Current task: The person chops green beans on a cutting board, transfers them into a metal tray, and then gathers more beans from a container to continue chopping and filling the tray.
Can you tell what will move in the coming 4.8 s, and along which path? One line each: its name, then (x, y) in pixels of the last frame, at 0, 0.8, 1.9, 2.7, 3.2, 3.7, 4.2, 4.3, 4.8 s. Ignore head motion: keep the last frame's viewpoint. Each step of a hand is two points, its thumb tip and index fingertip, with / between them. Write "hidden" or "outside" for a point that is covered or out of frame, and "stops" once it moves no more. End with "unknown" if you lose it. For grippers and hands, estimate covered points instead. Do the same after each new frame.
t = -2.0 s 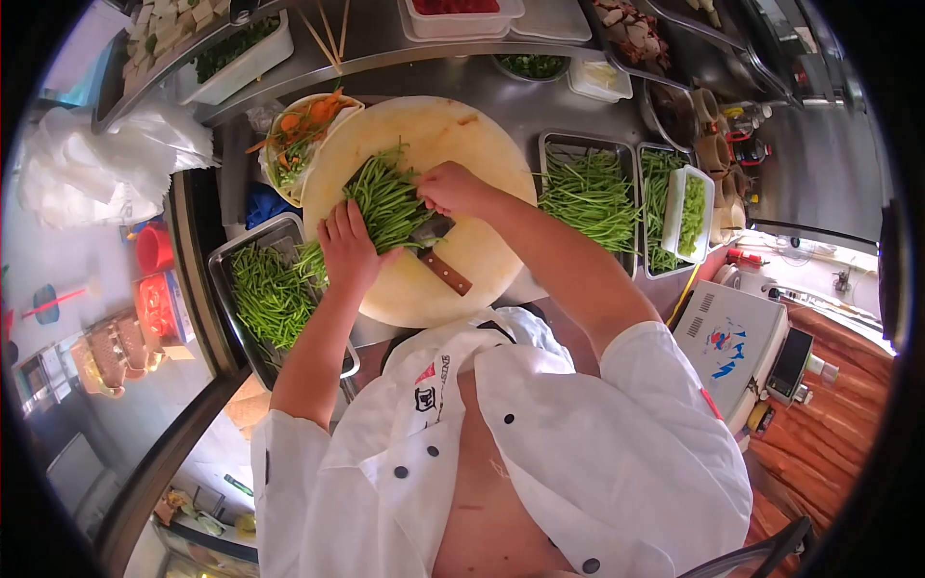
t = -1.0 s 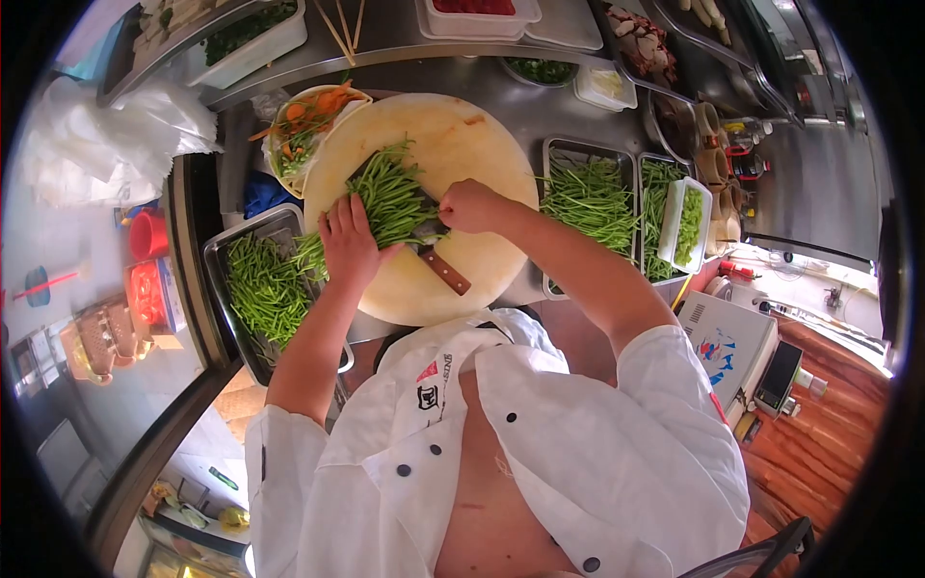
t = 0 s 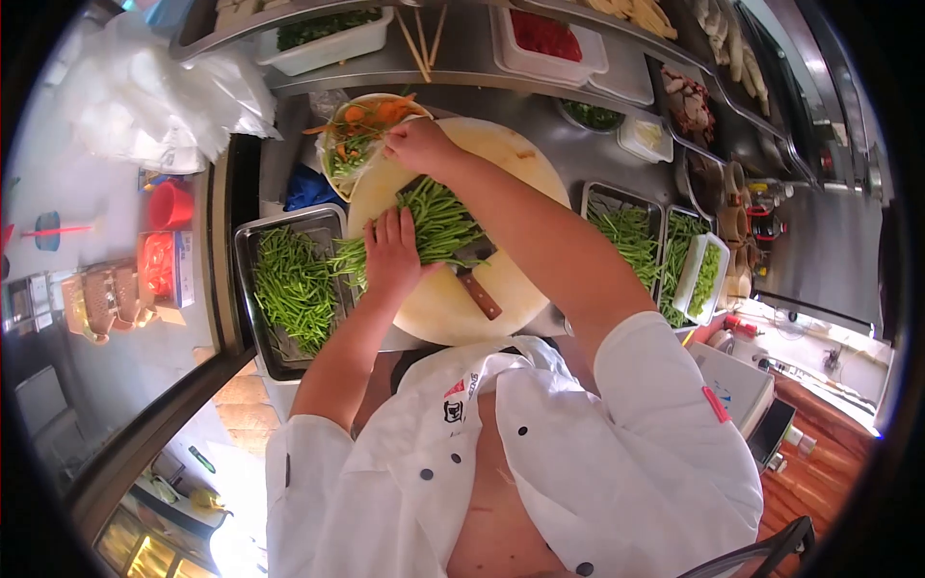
right hand: (385, 141)/(390, 150) (444, 182)/(437, 175) (393, 133)/(392, 128) (462, 187)/(470, 189) (476, 206)/(474, 203) (465, 186)/(471, 193) (467, 186)/(469, 188) (469, 190)/(471, 192) (470, 206)/(473, 213)

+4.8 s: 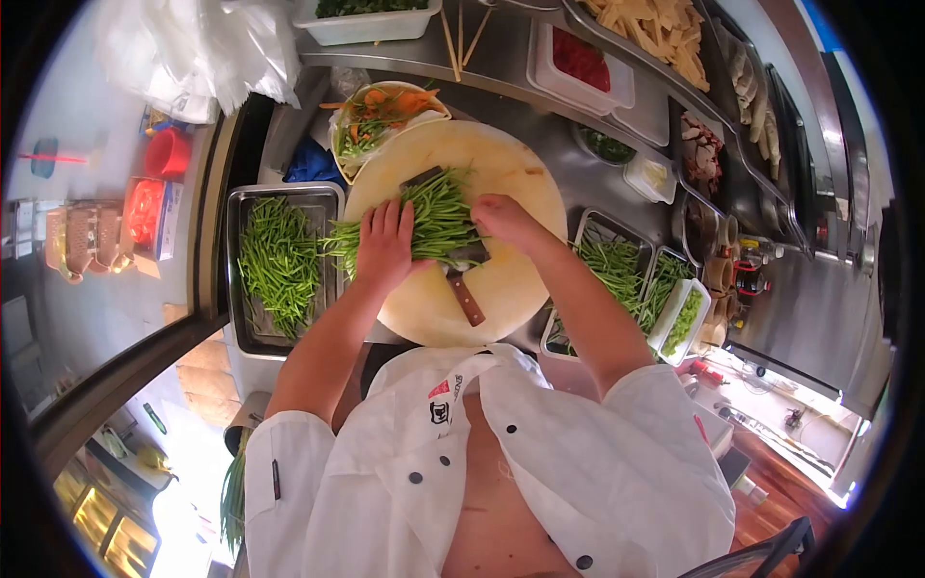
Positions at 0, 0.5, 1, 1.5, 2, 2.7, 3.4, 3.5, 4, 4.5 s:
cleaver with wooden handle: (458, 257) (458, 257) (458, 257) (458, 257) (458, 257) (458, 257) (458, 257) (458, 257) (471, 251) (523, 248)
left hand: (427, 260)/(408, 203) (427, 260)/(407, 204) (498, 329)/(501, 283) (454, 350)/(455, 347) (409, 330)/(412, 322) (395, 307)/(393, 295) (357, 208)/(356, 199) (361, 209)/(361, 202) (365, 203)/(358, 198) (365, 200)/(367, 203)
right hand: (472, 211)/(474, 219) (514, 183)/(519, 198) (521, 315)/(523, 312) (476, 336)/(482, 336) (489, 296)/(480, 307) (410, 160)/(417, 177) (485, 316)/(490, 308) (475, 324)/(489, 297) (475, 293)/(477, 259) (554, 297)/(548, 266)

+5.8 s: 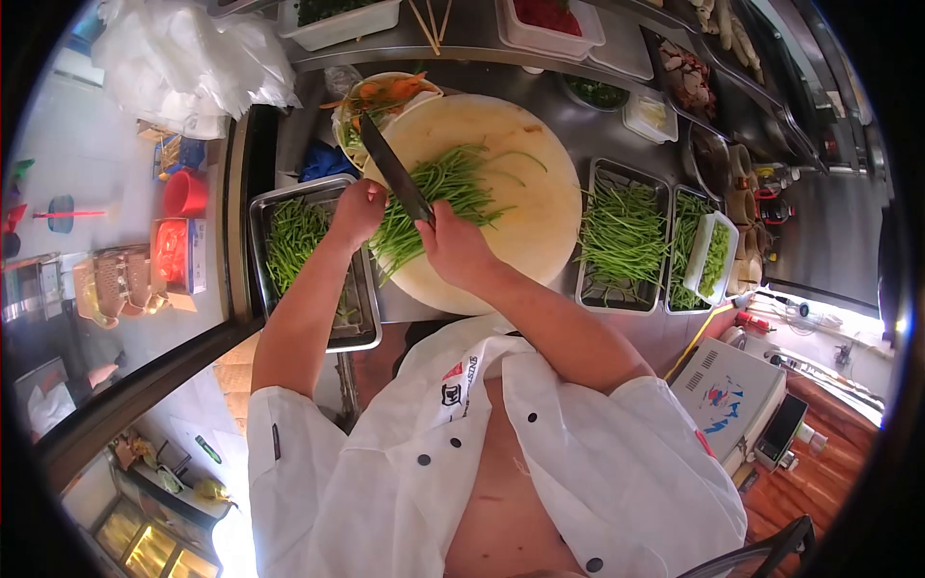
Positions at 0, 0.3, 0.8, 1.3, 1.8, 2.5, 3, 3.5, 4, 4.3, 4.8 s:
cleaver with wooden handle: (400, 178) (406, 166) (539, 187) (591, 227) (594, 222) (599, 220) (572, 203) (548, 180) (568, 165) (542, 158) (549, 155)
bunch of long green beans: (428, 205) (428, 205) (428, 205) (428, 205) (428, 205) (428, 205) (428, 205) (427, 210) (441, 194) (445, 195) (445, 201)
left hand: (381, 192)/(383, 197) (367, 183)/(369, 183) (385, 110)/(382, 111) (475, 152)/(468, 148) (484, 153)/(476, 147) (535, 157)/(532, 150) (452, 162)/(444, 152) (453, 251)/(456, 181) (473, 217)/(461, 163) (471, 222)/(462, 169) (469, 226)/(455, 175)
right hand: (421, 225)/(436, 219) (423, 212)/(438, 206) (546, 244)/(557, 240) (591, 278)/(599, 281) (596, 272)/(601, 273) (597, 269)/(603, 272) (573, 246)/(579, 247) (545, 225)/(555, 226) (569, 216)/(579, 214) (545, 205)/(554, 203) (562, 203)/(570, 202)

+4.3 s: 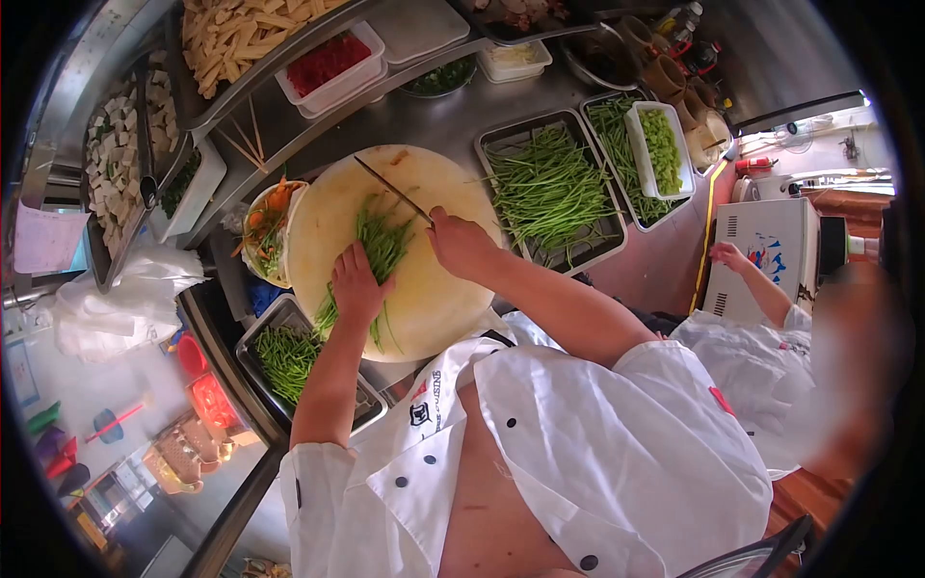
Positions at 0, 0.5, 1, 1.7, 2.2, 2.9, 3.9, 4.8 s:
cleaver with wooden handle: (400, 195) (402, 191) (375, 218) (366, 246) (371, 232) (356, 272) (392, 256) (409, 257)
bunch of long green beans: (367, 260) (369, 266) (371, 271) (367, 273) (361, 273) (366, 272) (369, 280) (369, 280)
left hand: (391, 278)/(354, 242) (392, 282)/(351, 251) (391, 283)/(355, 253) (390, 277)/(353, 256) (387, 284)/(332, 253) (385, 291)/(346, 270) (340, 260)/(346, 260) (341, 249)/(338, 244)
right hand: (431, 233)/(440, 224) (441, 225)/(451, 216) (416, 252)/(426, 242) (412, 279)/(422, 266) (416, 264)/(425, 253) (407, 306)/(417, 293) (437, 297)/(452, 286) (451, 299)/(465, 289)

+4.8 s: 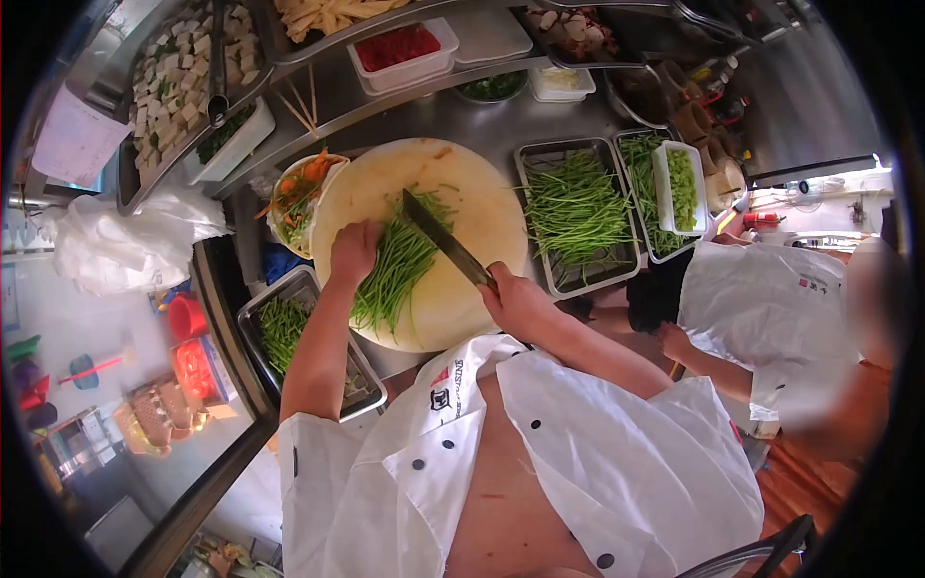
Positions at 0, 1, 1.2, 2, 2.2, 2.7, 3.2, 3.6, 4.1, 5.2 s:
cleaver with wooden handle: (449, 243) (394, 255) (394, 254) (391, 239) stops
left hand: (374, 229)/(370, 224) (406, 282)/(369, 256) (406, 282)/(371, 255) (389, 262)/(355, 243) (364, 238)/(362, 235) (373, 241)/(371, 242) (285, 215)/(286, 206) (352, 234)/(353, 230) (292, 208)/(292, 206) (362, 292)/(350, 295)
right hand: (484, 289)/(497, 282) (436, 294)/(448, 283) (436, 294)/(448, 283) (429, 272)/(439, 263) (429, 270)/(438, 262) (429, 273)/(439, 264) (429, 274)/(438, 264) (429, 274)/(438, 263) (430, 271)/(440, 263) (426, 278)/(437, 269)

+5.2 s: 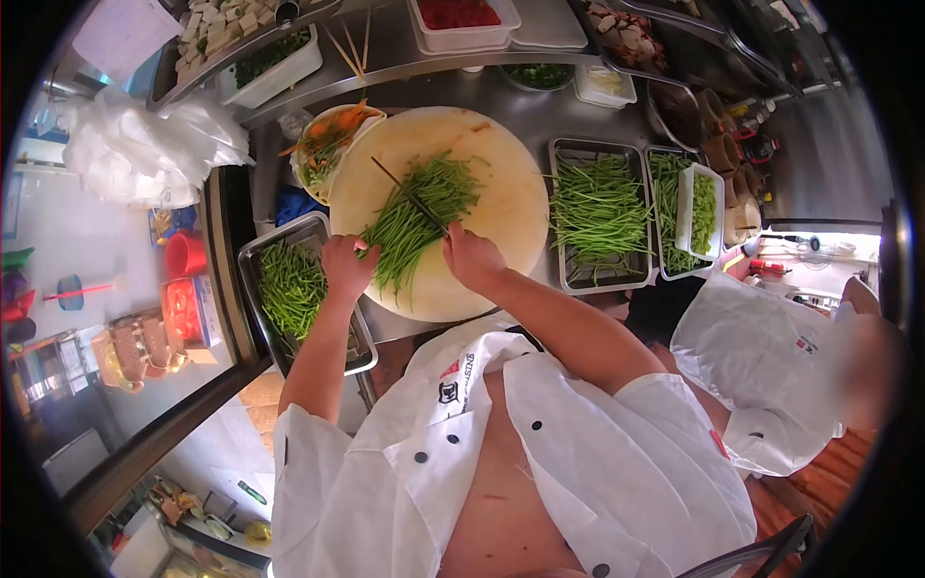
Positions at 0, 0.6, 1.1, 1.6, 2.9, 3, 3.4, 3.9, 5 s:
cleaver with wooden handle: (413, 198) (414, 197) (417, 196) (417, 195) (420, 195) (420, 195) (421, 195) (425, 196) (413, 219)
left hand: (375, 247)/(361, 248) (366, 191)/(360, 191) (377, 206)/(372, 202) (375, 212)/(375, 215) (367, 184)/(362, 185) (332, 165)/(331, 164) (313, 168)/(306, 161) (427, 275)/(391, 231) (415, 249)/(383, 224)
right hand: (444, 243)/(456, 237) (446, 242)/(457, 234) (448, 240)/(459, 234) (449, 238)/(460, 232) (449, 240)/(460, 233) (449, 240)/(460, 233) (450, 240)/(461, 235) (452, 238)/(464, 231) (452, 266)/(463, 258)

